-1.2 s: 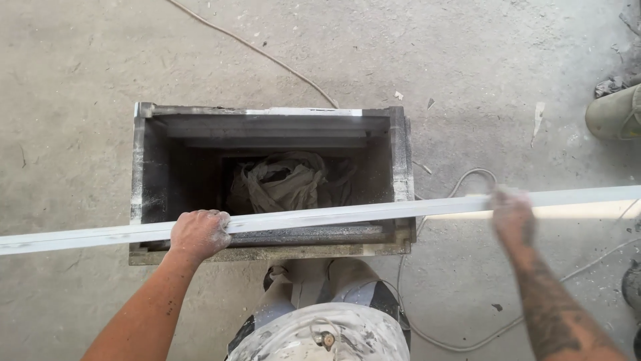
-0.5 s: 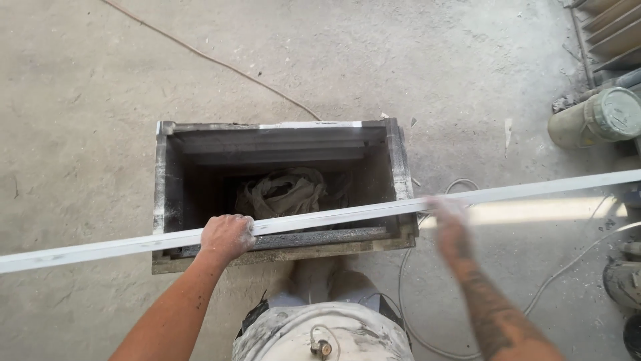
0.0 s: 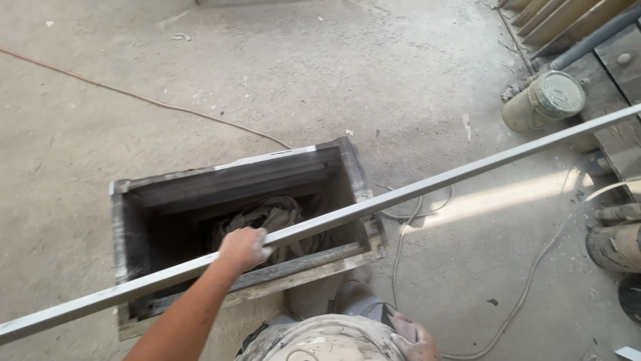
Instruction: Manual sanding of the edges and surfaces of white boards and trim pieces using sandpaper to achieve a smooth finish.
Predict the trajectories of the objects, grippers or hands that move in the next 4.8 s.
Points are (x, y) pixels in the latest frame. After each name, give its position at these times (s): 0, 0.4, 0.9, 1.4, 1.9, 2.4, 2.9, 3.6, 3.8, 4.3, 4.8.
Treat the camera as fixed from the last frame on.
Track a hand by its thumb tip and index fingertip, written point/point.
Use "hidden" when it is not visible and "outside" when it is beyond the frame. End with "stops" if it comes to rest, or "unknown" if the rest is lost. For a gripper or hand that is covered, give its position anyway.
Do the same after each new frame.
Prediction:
long white trim strip: (325, 221) (365, 210) (350, 222) stops
left hand: (269, 249)/(260, 249) (330, 232)/(329, 230) (336, 234)/(333, 235) stops
right hand: (395, 336)/(397, 319) (424, 253)/(417, 240) (377, 224)/(379, 213) (389, 220)/(388, 207) (381, 222)/(376, 215) (383, 218)/(377, 212) (387, 215)/(385, 209) (386, 220)/(389, 208) (383, 228)/(388, 214) (391, 215)/(379, 208) (386, 223)/(381, 217)

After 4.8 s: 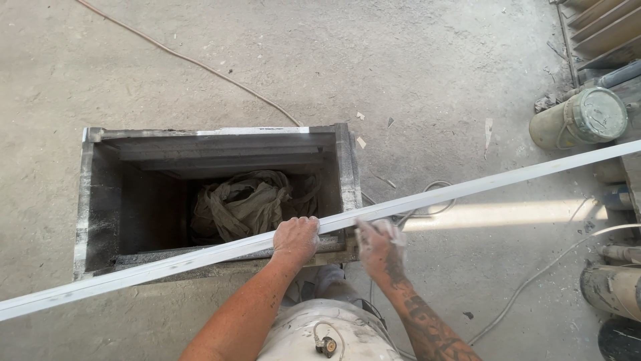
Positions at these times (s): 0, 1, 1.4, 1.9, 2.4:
right hand: (362, 231)/(360, 222) (365, 225)/(366, 215) (357, 232)/(352, 213) (371, 223)/(376, 214) (363, 224)/(367, 212)

